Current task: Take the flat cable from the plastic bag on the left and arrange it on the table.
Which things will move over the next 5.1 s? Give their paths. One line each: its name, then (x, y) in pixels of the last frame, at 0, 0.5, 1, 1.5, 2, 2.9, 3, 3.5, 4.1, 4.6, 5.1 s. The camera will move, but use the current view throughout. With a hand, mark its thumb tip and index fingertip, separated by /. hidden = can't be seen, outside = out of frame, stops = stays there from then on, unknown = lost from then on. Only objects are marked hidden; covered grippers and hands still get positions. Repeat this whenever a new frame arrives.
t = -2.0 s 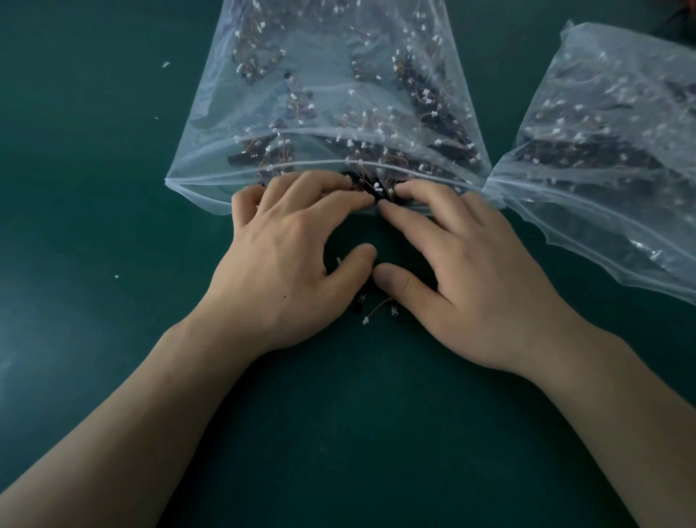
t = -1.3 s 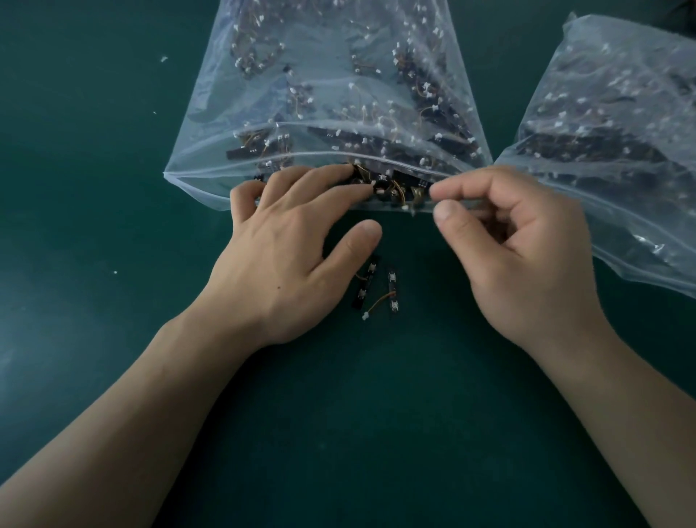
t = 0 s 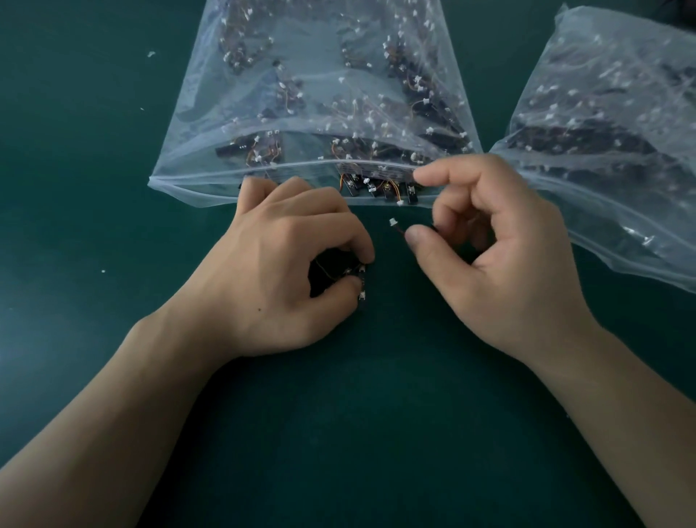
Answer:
black flat cable with orange wire: (405, 231) (404, 243) (392, 270) (392, 274) (391, 268) (415, 259) (399, 273) (392, 286) (389, 288) (391, 299) (391, 299)
left hand: (353, 279)/(364, 264) (321, 279)/(376, 242) (322, 280)/(369, 248) (344, 281)/(371, 251) (344, 274)/(361, 254) (332, 258)/(352, 250) (325, 259)/(353, 250) (317, 262)/(358, 247) (341, 260)/(351, 263) (333, 227)/(353, 244) (314, 245)/(356, 242)
right hand: (413, 231)/(418, 188) (395, 248)/(410, 246) (388, 278)/(406, 277) (380, 286)/(399, 275) (398, 288)/(386, 242) (416, 268)/(435, 266) (420, 285)/(415, 284) (397, 300)/(388, 262) (392, 301)/(385, 263) (396, 281)/(389, 245) (360, 331)/(342, 273)

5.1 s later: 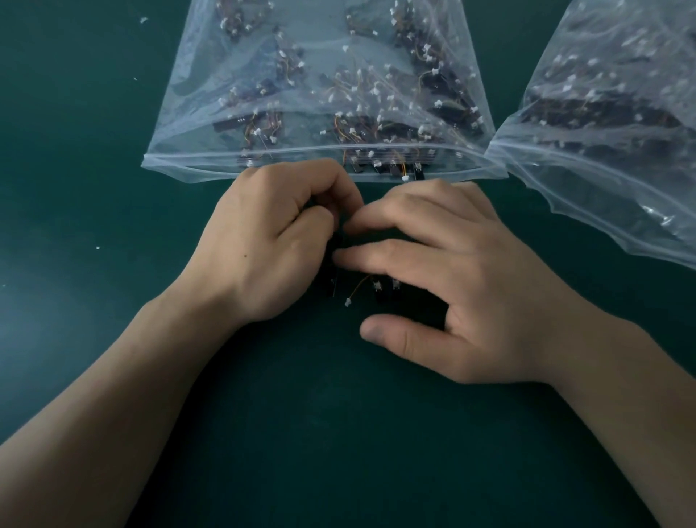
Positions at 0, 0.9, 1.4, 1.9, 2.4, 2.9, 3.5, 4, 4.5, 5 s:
black flat cable with orange wire: (377, 284) (377, 284) (377, 284) (371, 269) (363, 267) (357, 273) (371, 274) (368, 271) (369, 280) (369, 280)
black flat cable with orange wire: (396, 283) (396, 283) (396, 283) (387, 266) (387, 267) (386, 266) (387, 267) (393, 271) stops
left hand: (315, 222)/(359, 220) (320, 271)/(361, 238) (329, 254)/(374, 225) (381, 286)/(373, 243) (380, 286)/(369, 245) (324, 274)/(362, 237) (341, 272)/(349, 246) (379, 288)/(371, 249) (364, 234)/(371, 186) (366, 247)/(380, 186)
right hand: (362, 311)/(344, 252) (356, 320)/(342, 276) (417, 252)/(404, 227) (386, 286)/(382, 240) (388, 286)/(379, 239) (386, 288)/(379, 241) (386, 287)/(380, 240) (393, 292)/(389, 248) (400, 229)/(405, 162) (407, 224)/(404, 180)

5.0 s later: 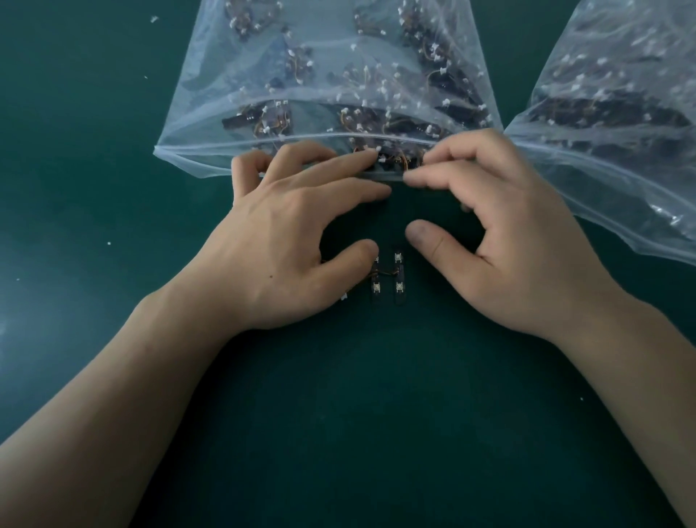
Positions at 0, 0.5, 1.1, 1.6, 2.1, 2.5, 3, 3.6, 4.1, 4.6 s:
black flat cable with orange wire: hidden hidden hidden hidden (399, 172) (412, 179) (419, 223) (421, 213) (446, 281) (440, 287)
black flat cable with orange wire: hidden hidden hidden hidden hidden hidden hidden (363, 187) (383, 198) (403, 230)
left hand: (373, 244)/(387, 183) (383, 236)/(387, 190) (384, 230)/(385, 185) (381, 229)/(382, 183) (379, 230)/(374, 143) (382, 243)/(382, 179) (365, 201)/(369, 152) (346, 179)/(347, 166) (342, 172)/(348, 169) (385, 203)/(363, 198)
right hand: (415, 222)/(412, 177) (412, 222)/(421, 170) (419, 198)/(425, 161) (398, 223)/(395, 157) (409, 222)/(399, 194) (437, 194)/(422, 191) (445, 194)/(444, 224) (433, 215)/(410, 192) (423, 245)/(444, 252) (443, 211)/(436, 189)

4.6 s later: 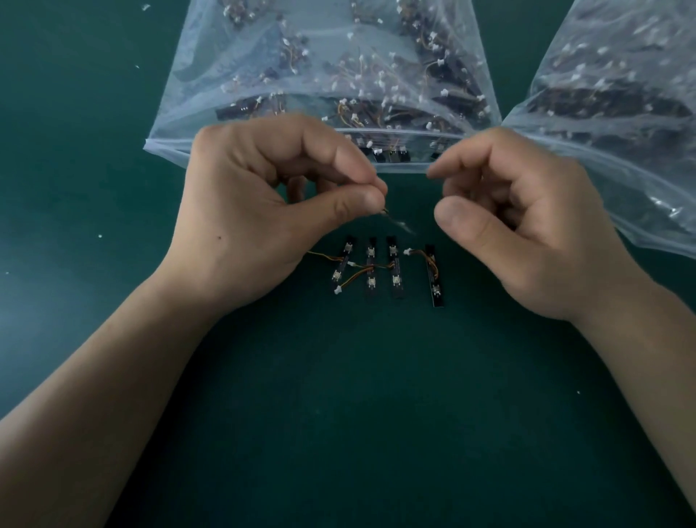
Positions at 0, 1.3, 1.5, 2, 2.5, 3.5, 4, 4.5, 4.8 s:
black flat cable with orange wire: (395, 266) (395, 266) (395, 266) (395, 266) (395, 266) (395, 266) (395, 266) (395, 266) (389, 298)
black flat cable with orange wire: (434, 275) (434, 275) (434, 275) (434, 275) (434, 275) (434, 275) (429, 294) stops
black flat cable with orange wire: (398, 222) (431, 212) (453, 222) (472, 279) (467, 308) stops
left hand: (379, 194)/(357, 190) (383, 203)/(378, 188) (396, 222)/(395, 205) (394, 247)/(400, 232) (367, 197)/(379, 207) (360, 215)/(376, 232) (362, 216)/(374, 237) (353, 220)/(372, 234) (388, 263)/(393, 264)
right hand: (438, 203)/(432, 180) (436, 178)/(436, 159) (452, 191)/(443, 181) (468, 254)/(455, 252) (462, 266)/(437, 251) (477, 249)/(448, 253) (446, 266)/(433, 270) (427, 275)/(424, 264) (426, 277)/(424, 268)

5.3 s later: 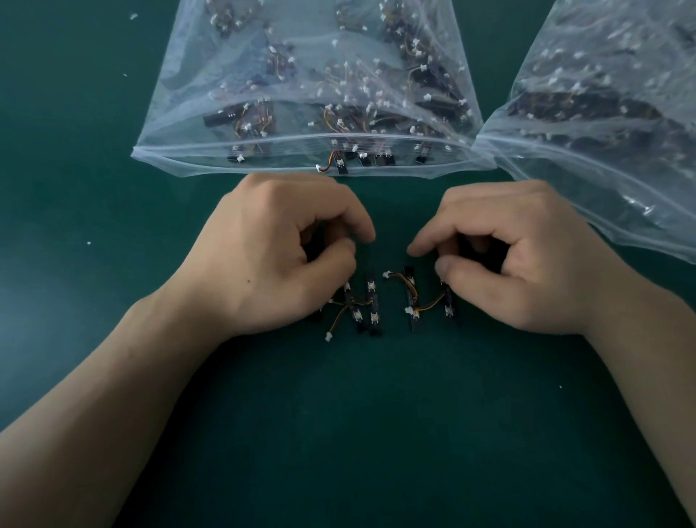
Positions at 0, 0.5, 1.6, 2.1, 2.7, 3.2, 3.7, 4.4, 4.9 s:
left hand: (342, 245)/(368, 242) (350, 263)/(361, 260) (379, 282)/(373, 275) (341, 233)/(371, 233) (330, 224)/(357, 237) (334, 190)/(352, 157) (350, 200)/(358, 158) (345, 194)/(351, 156) (334, 188)/(344, 149)
right hand: (440, 262)/(414, 258) (432, 266)/(422, 270) (409, 325)/(395, 273) (434, 277)/(411, 257) (424, 236)/(414, 239) (424, 231)/(412, 230) (358, 182)/(347, 141) (403, 178)/(383, 171) (406, 173)/(391, 169)

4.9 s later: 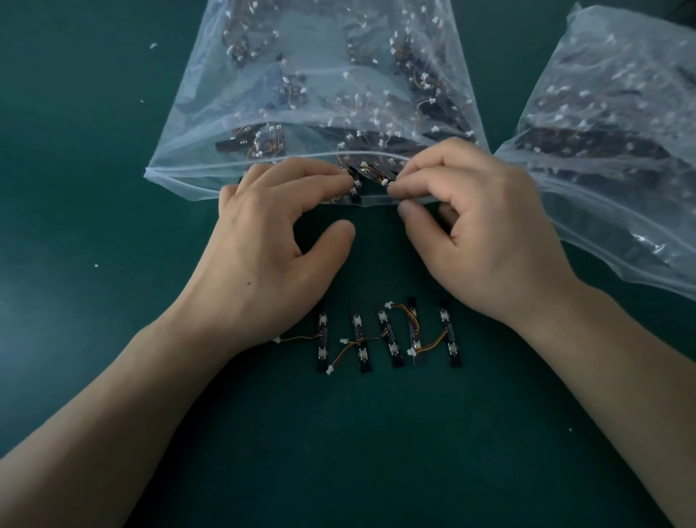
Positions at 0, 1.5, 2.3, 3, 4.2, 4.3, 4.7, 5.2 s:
black flat cable with orange wire: (353, 188) (346, 227) (338, 264) (330, 283) (331, 283) (331, 283) (331, 283) hidden
black flat cable with orange wire: (376, 176) (393, 226) (374, 256) (362, 268) (359, 275) stops
black flat cable with orange wire: hidden hidden (382, 196) (382, 196) (385, 224) (382, 235) (377, 221) (385, 226)
left hand: (342, 218)/(353, 180) (339, 237)/(359, 216) (335, 226)/(351, 214) (327, 244)/(353, 234) (334, 225)/(355, 200) (339, 219)/(356, 183) (349, 228)/(346, 238) (359, 228)/(366, 230)
right hand: (414, 204)/(398, 199) (397, 250)/(375, 207) (390, 248)/(386, 249) (373, 252)/(366, 258) (408, 207)/(402, 211) (406, 214)/(397, 216) (409, 205)/(403, 213) (402, 203)/(402, 219)

